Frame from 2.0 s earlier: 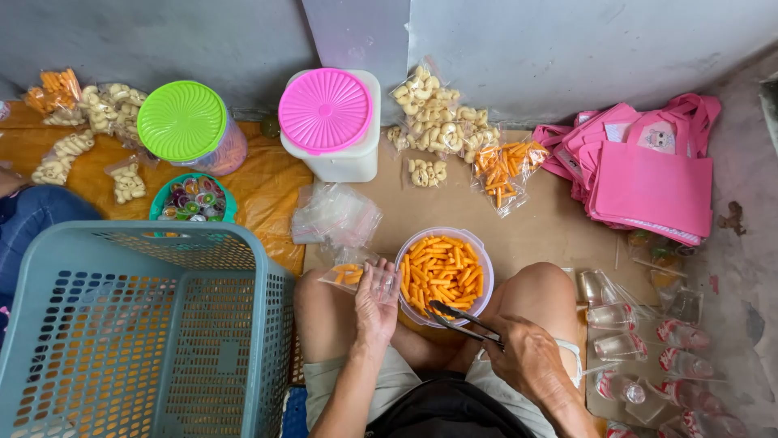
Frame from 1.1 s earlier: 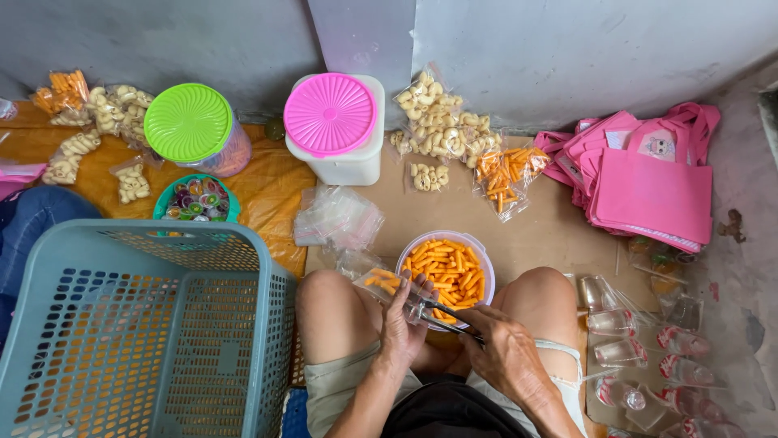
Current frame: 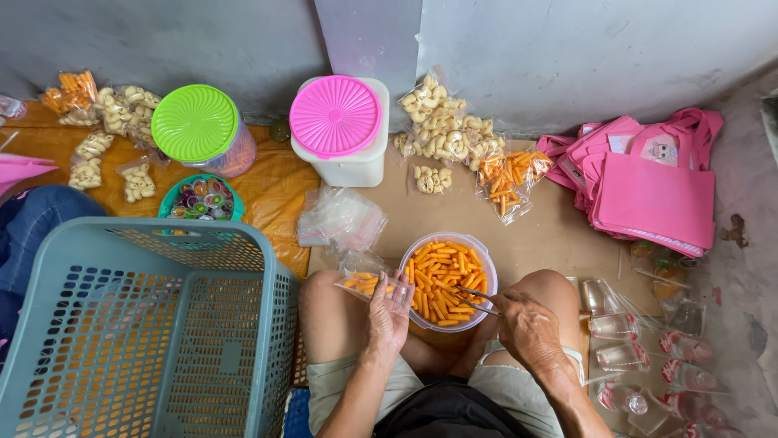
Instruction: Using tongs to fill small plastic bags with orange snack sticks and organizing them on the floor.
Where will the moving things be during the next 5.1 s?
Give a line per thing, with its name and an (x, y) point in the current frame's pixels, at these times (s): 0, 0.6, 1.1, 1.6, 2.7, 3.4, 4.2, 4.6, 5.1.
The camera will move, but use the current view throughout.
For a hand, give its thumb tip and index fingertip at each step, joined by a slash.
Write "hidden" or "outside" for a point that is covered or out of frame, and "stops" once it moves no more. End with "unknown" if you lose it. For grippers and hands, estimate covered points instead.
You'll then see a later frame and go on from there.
metal tongs with black grips: (479, 302) (443, 316) (462, 301) (473, 317) (489, 315) (452, 324) (468, 313) (481, 301) (442, 329)
small plastic bag of orange sticks: (372, 282) (388, 286) (366, 284) (362, 282) (368, 285) (374, 281) (369, 284) (368, 283) (375, 278)
left hand: (381, 278)/(389, 273) (407, 285)/(412, 273) (378, 280)/(382, 276) (373, 276)/(379, 269) (381, 279)/(386, 275) (377, 271)/(390, 269) (378, 277)/(383, 273) (377, 276)/(381, 273) (372, 264)/(387, 264)
right hand: (508, 314)/(489, 296) (471, 336)/(459, 315) (484, 316)/(480, 301) (507, 339)/(490, 321) (514, 331)/(510, 320) (478, 356)/(473, 333) (496, 326)/(491, 316) (505, 322)/(503, 307) (467, 362)/(459, 339)

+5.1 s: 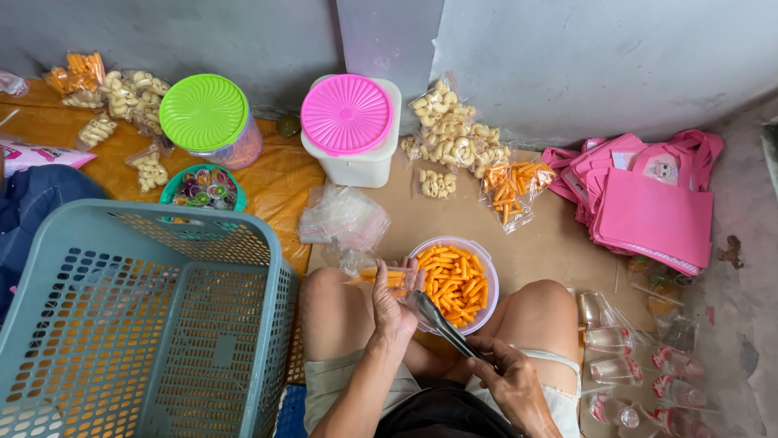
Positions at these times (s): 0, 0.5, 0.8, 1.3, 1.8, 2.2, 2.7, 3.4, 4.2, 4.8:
metal tongs with black grips: (447, 332) (445, 324) (492, 314) (492, 295) (469, 328) (460, 314) (488, 276) (455, 319) (492, 285) (449, 317)
left hand: (379, 263)/(394, 264) (398, 278)/(403, 269) (380, 276)/(386, 272) (385, 279)/(390, 277) (391, 275)/(395, 270) (391, 279)/(394, 272) (393, 281)/(397, 276) (410, 283)/(412, 272) (393, 283)/(400, 278) (383, 275)/(393, 272)
right hand: (472, 367)/(464, 343) (464, 348)/(460, 324) (514, 344)/(514, 318) (511, 317)/(507, 303) (499, 357)/(485, 330) (488, 344)/(487, 314) (511, 299)/(501, 283) (479, 342)/(472, 320) (522, 308)/(513, 299) (475, 343)/(468, 317)

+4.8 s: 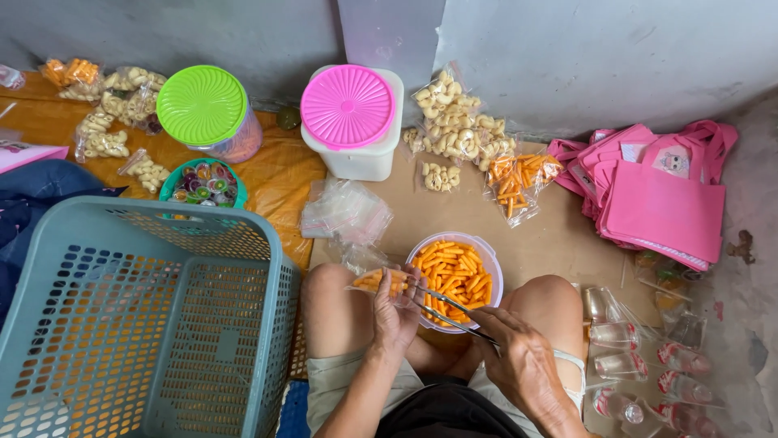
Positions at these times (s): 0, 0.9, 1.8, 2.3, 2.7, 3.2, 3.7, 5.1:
metal tongs with black grips: (453, 315) (466, 288) (497, 285) stops
small plastic bag of orange sticks: (383, 281) (393, 279) (465, 326) (456, 328) (459, 324) stops
left hand: (386, 272)/(396, 269) (402, 276)/(411, 262) (445, 308)/(461, 281) (459, 309)/(460, 306) (464, 313)/(456, 288) (470, 314)/(461, 288) (477, 319)/(465, 288) (459, 314)/(447, 288)
right hand: (480, 343)/(472, 316) (470, 319)/(482, 290) (501, 318)/(496, 313) (496, 311)/(497, 302) (497, 311)/(500, 302) (490, 316)/(500, 304) (486, 318)/(494, 306) (495, 316)/(508, 314)

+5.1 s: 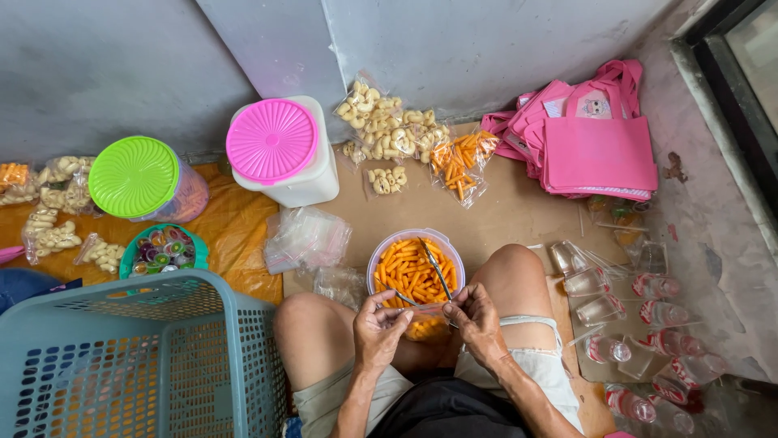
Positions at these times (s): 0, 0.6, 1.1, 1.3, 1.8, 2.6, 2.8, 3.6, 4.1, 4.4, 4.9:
metal tongs with black grips: (432, 277) (432, 277) (432, 277) (432, 277) (432, 277) (432, 277) (428, 295) (433, 287) stops
small plastic bag of orange sticks: (423, 322) (422, 328) (427, 327) (427, 328) (430, 328) (458, 145) (459, 123) stops
small clear plastic bag: hidden hidden hidden hidden hidden hidden hidden hidden (338, 285) (323, 274) (308, 263)
left hand: (409, 317)/(395, 294) (420, 324)/(413, 311) (414, 321)/(411, 310) (413, 319)/(405, 305) (415, 321)/(412, 314) (345, 296)/(338, 284) (326, 281)/(319, 271) (352, 292)/(353, 291) (337, 276)/(332, 273) (299, 272)/(306, 262) (300, 264)/(297, 257)
right hand: (446, 308)/(457, 303) (432, 324)/(434, 317) (450, 320)/(456, 314) (449, 319)/(463, 312) (451, 313)/(448, 299) (500, 241)/(499, 233) (446, 324)/(454, 292) (453, 320)/(457, 286) (452, 320)/(458, 281) (455, 314)/(462, 284) (457, 315)/(460, 288)

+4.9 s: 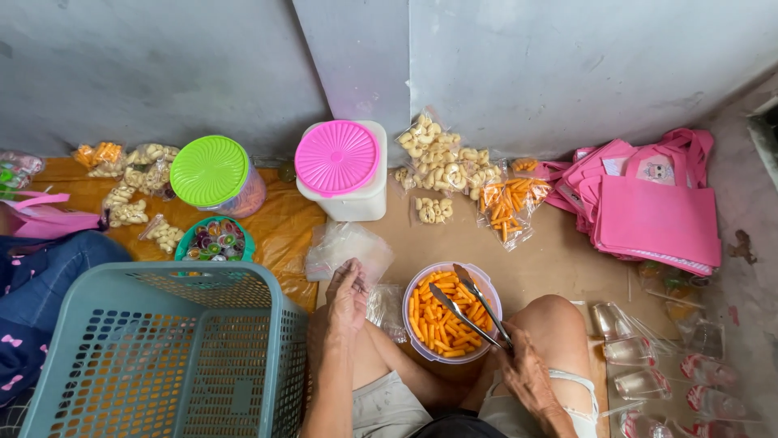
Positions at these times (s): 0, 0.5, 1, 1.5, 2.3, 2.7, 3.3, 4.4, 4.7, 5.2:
metal tongs with black grips: (477, 314) (450, 329) (472, 327) (461, 341) (463, 334) (459, 341) (448, 346) (431, 356) (437, 362) (463, 342)
small clear plastic bag: (362, 270) (392, 303) (387, 312) (390, 311) (392, 319) (384, 325) (395, 316) (399, 325) (384, 327) (373, 326)
left hand: (355, 269)/(353, 262) (402, 316)/(393, 315) (398, 316)/(395, 307) (403, 313)/(399, 309) (408, 321)/(400, 313) (394, 313)/(390, 314) (402, 316)/(404, 315) (428, 347)/(422, 305) (383, 320)/(387, 302) (374, 315)/(380, 311)
right hand: (496, 350)/(502, 325) (479, 363)/(471, 353) (499, 365)/(491, 348) (491, 384)/(482, 365) (495, 378)/(485, 364) (493, 382)/(481, 367) (483, 383)/(469, 367) (466, 393)/(442, 368) (456, 388)/(452, 366) (492, 364)/(493, 341)

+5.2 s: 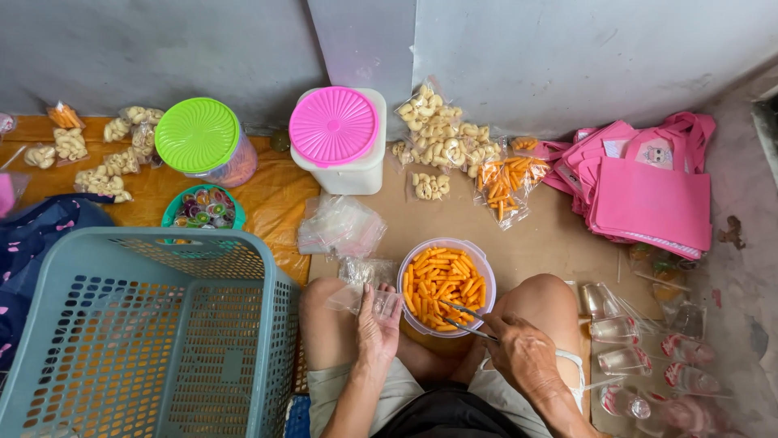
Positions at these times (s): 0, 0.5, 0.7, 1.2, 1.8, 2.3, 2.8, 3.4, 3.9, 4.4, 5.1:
metal tongs with black grips: (464, 319) (478, 331) (457, 332) (460, 326) (480, 327) (442, 334) (470, 314) (447, 321) (463, 326) (485, 323) (444, 331)
small clear plastic bag: (366, 301) (367, 294) (383, 297) (372, 295) (368, 295) (388, 294) (372, 293) (382, 293) (366, 288) (366, 290) (382, 287)
left hand: (367, 289)/(373, 286) (361, 284)/(372, 276) (384, 284)/(390, 285) (374, 284)/(382, 280) (369, 282)/(379, 278) (393, 282)/(402, 280) (372, 282)/(382, 279) (388, 284)/(397, 281) (372, 283)/(378, 274) (370, 283)/(379, 274) (398, 287)/(406, 280)
right hand: (485, 339)/(487, 316) (503, 358)/(500, 337) (483, 361)/(477, 333) (481, 347)/(478, 324) (500, 348)/(497, 337) (456, 358)/(460, 335) (485, 332)/(489, 309) (473, 346)/(472, 321) (486, 342)/(486, 322) (506, 347)/(503, 333) (453, 352)/(458, 334)

